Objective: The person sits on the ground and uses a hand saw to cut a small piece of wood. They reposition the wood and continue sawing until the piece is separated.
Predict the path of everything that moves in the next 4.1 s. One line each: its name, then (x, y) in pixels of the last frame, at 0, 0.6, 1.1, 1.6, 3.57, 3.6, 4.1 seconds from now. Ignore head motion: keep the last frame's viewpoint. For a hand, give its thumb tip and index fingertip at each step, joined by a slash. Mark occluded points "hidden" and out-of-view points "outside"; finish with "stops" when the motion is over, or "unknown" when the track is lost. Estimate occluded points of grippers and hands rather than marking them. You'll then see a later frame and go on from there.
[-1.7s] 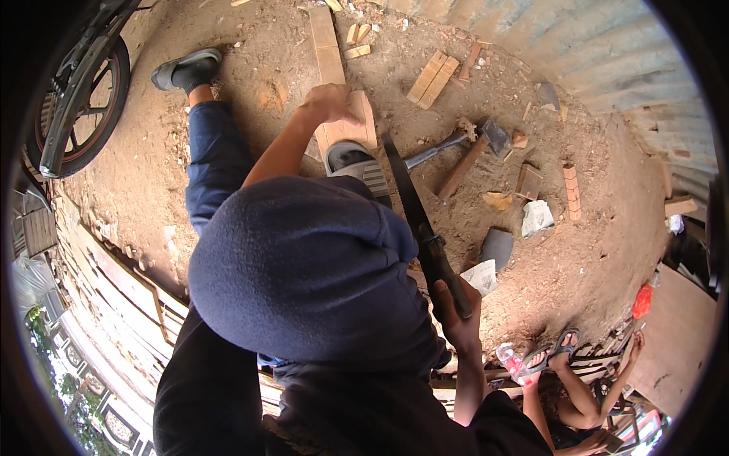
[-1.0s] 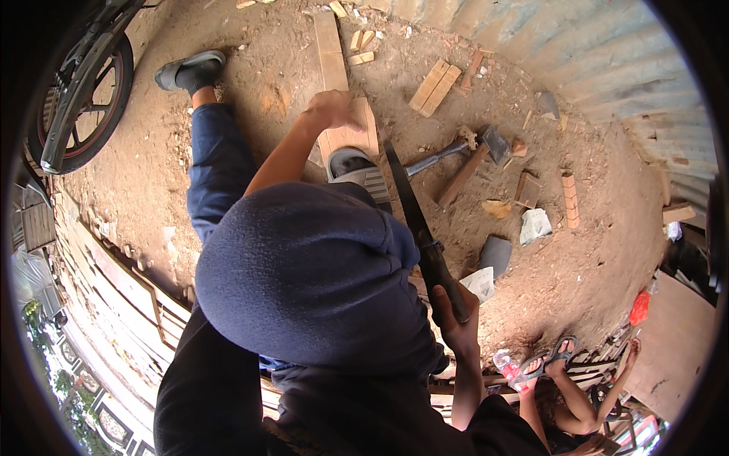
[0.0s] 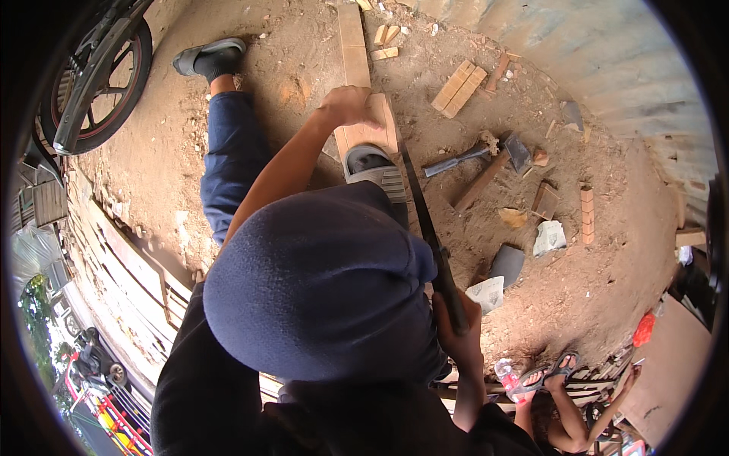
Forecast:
hand saw: (428, 228) (419, 186) (416, 178) (416, 176) (410, 161) (411, 162) (404, 152)
square plywood piece: (370, 125) (368, 128) (371, 129) (371, 129) (379, 138) (379, 138) (372, 131)
right hand: (437, 295)/(437, 299) (432, 254)/(431, 256) (421, 237)/(423, 244) (422, 239)/(426, 247) (416, 206)/(417, 206) (417, 214)/(417, 215) (413, 205)/(415, 214)

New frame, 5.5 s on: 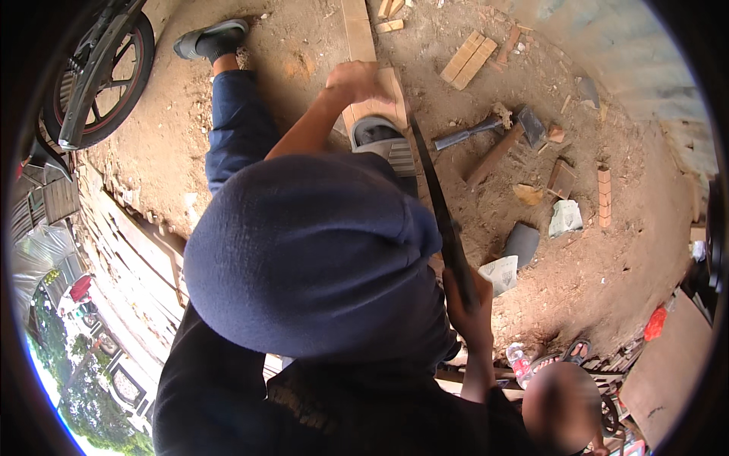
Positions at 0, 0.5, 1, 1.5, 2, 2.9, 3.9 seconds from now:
hand saw: (441, 211) (444, 207) (412, 110) (619, 180) (556, 188) (529, 170) (526, 166)
square plywood piece: (378, 100) (375, 103) (398, 87) (449, 81) (449, 81) (449, 81) (522, 82)
long wooden beam: (361, 41) (361, 41) (361, 41) (361, 41) (357, 98) (344, 96) (359, 102)
left hand: (395, 107)/(373, 78) (392, 109)/(373, 80) (414, 91)/(391, 63) (360, 91)/(383, 70) (345, 102)/(365, 91) (327, 109)/(338, 88) (371, 129)/(376, 94)
right hand: (447, 270)/(448, 274) (451, 273)/(452, 275) (497, 244)/(498, 237) (588, 310)/(589, 293) (567, 332)/(563, 325) (552, 264)/(550, 262) (552, 107)/(549, 106)

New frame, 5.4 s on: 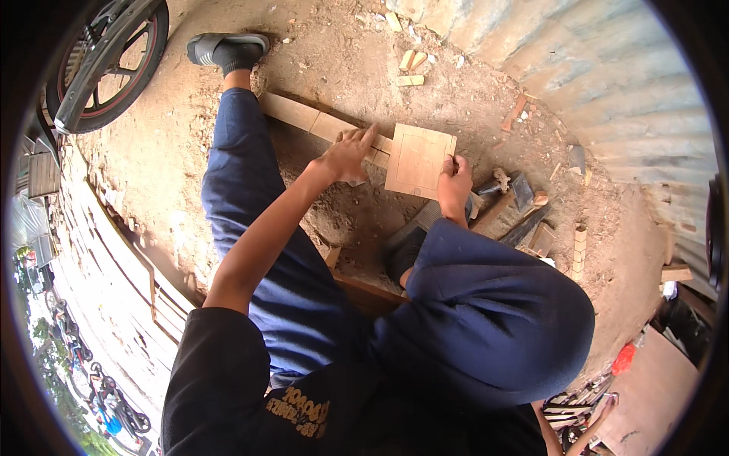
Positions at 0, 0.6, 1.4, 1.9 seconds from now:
square plywood piece: (419, 161) (404, 156) (407, 158) hidden
left hand: (364, 172)/(377, 122) (376, 166)/(374, 138) (396, 161)/(370, 132) (378, 160)/(363, 138)
right hand: (447, 157)/(453, 158) (440, 154)/(445, 154) (506, 311)/(506, 306) (476, 285)/(481, 282)

